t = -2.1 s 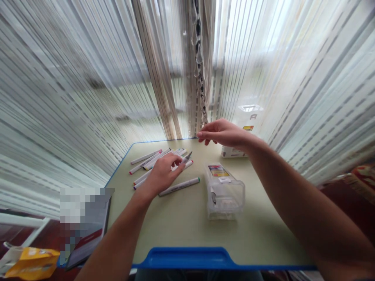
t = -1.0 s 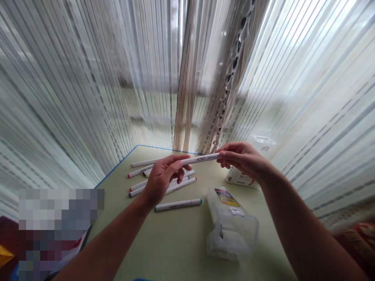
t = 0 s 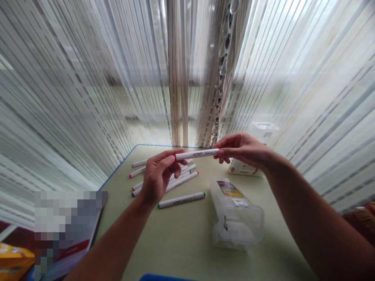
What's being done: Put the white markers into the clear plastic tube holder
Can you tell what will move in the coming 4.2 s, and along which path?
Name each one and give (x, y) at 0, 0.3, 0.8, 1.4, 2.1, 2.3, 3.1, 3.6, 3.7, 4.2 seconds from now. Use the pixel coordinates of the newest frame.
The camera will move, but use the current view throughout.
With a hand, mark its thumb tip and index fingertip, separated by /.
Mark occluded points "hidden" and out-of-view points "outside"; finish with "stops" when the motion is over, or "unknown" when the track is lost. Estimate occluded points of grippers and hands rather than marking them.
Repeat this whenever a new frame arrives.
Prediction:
white marker with red ends: (198, 154) (199, 154) (199, 155) (198, 159) stops
left hand: (176, 158)/(184, 152) (178, 158)/(184, 152) (178, 160)/(185, 154) (187, 163)/(188, 160) (190, 163)/(187, 164) (192, 165)/(188, 164) (192, 165)/(189, 165) (192, 163)/(189, 166) (193, 165)/(190, 166) (194, 169)/(191, 164)
right hand: (218, 155)/(212, 151) (219, 155)/(214, 152) (219, 155)/(214, 152) (218, 160)/(213, 156) stops

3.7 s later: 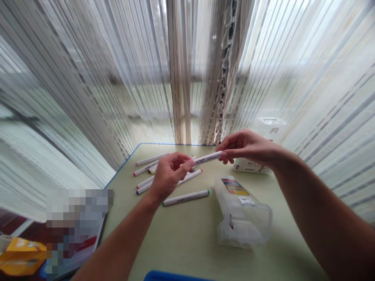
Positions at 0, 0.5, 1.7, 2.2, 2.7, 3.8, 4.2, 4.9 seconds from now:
left hand: (196, 162)/(193, 164) (198, 166)/(194, 162) (187, 161)/(195, 154) (194, 162)/(196, 159) (197, 164)/(194, 163) (195, 165)/(197, 157) (192, 164)/(197, 156) (190, 160)/(195, 154)
right hand: (222, 158)/(217, 155) (222, 157)/(217, 155) (225, 150)/(222, 151) (222, 152)/(221, 154) (221, 158)/(215, 156) (221, 150)/(214, 148) (222, 147)/(218, 148) (222, 147)/(218, 148)

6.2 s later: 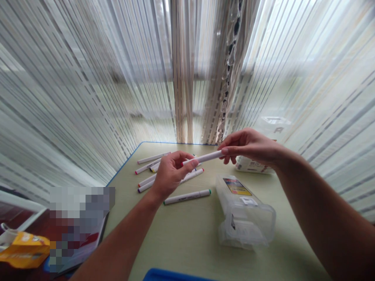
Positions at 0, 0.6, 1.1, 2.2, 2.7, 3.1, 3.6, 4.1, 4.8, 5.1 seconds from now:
left hand: (199, 163)/(195, 162) (196, 161)/(196, 160) (193, 160)/(197, 157) (191, 159)/(197, 155) (195, 159)/(198, 155) (196, 160)/(196, 158) (198, 162)/(194, 160) (198, 162)/(196, 160) (196, 160)/(197, 156) (192, 159)/(196, 155)
right hand: (223, 154)/(218, 154) (224, 152)/(219, 153) (225, 149)/(221, 151) (224, 146)/(223, 151) (223, 147)/(221, 152) (223, 151)/(221, 156) (223, 158)/(217, 158) (223, 155)/(219, 157) (223, 151)/(220, 154) (224, 150)/(221, 153)

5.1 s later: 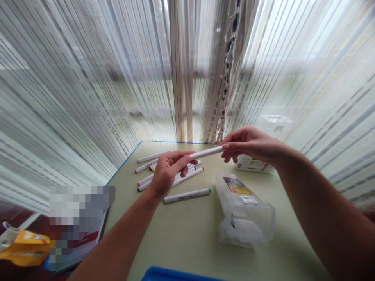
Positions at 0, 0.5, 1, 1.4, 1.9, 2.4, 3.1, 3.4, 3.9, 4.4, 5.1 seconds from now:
left hand: (192, 157)/(196, 154) (189, 157)/(195, 152) (190, 157)/(195, 152) (190, 157)/(195, 153) (190, 156)/(196, 153) (193, 157)/(197, 155) (197, 160)/(193, 160) (199, 163)/(192, 162) (197, 160)/(194, 161) (195, 160)/(196, 158) (191, 158)/(196, 156)
right hand: (223, 149)/(221, 152) (223, 147)/(221, 151) (223, 147)/(221, 151) (223, 147)/(219, 149) (224, 150)/(218, 149) (223, 149)/(221, 152) (221, 155)/(218, 157) (221, 159)/(217, 159) (221, 156)/(217, 157) (222, 151)/(219, 155) (223, 150)/(220, 155)

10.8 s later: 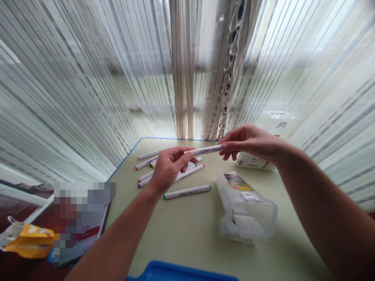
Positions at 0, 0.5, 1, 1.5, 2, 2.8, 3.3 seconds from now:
left hand: (195, 154)/(197, 151) (198, 157)/(195, 156) (201, 162)/(195, 161) (200, 158)/(198, 157) (198, 158)/(199, 156) (191, 155)/(197, 151) (194, 154)/(197, 151)
right hand: (222, 149)/(220, 152) (222, 154)/(219, 156) (222, 158)/(218, 158) (222, 153)/(218, 154) (223, 151)/(219, 153) (224, 147)/(221, 151) (222, 146)/(221, 153)

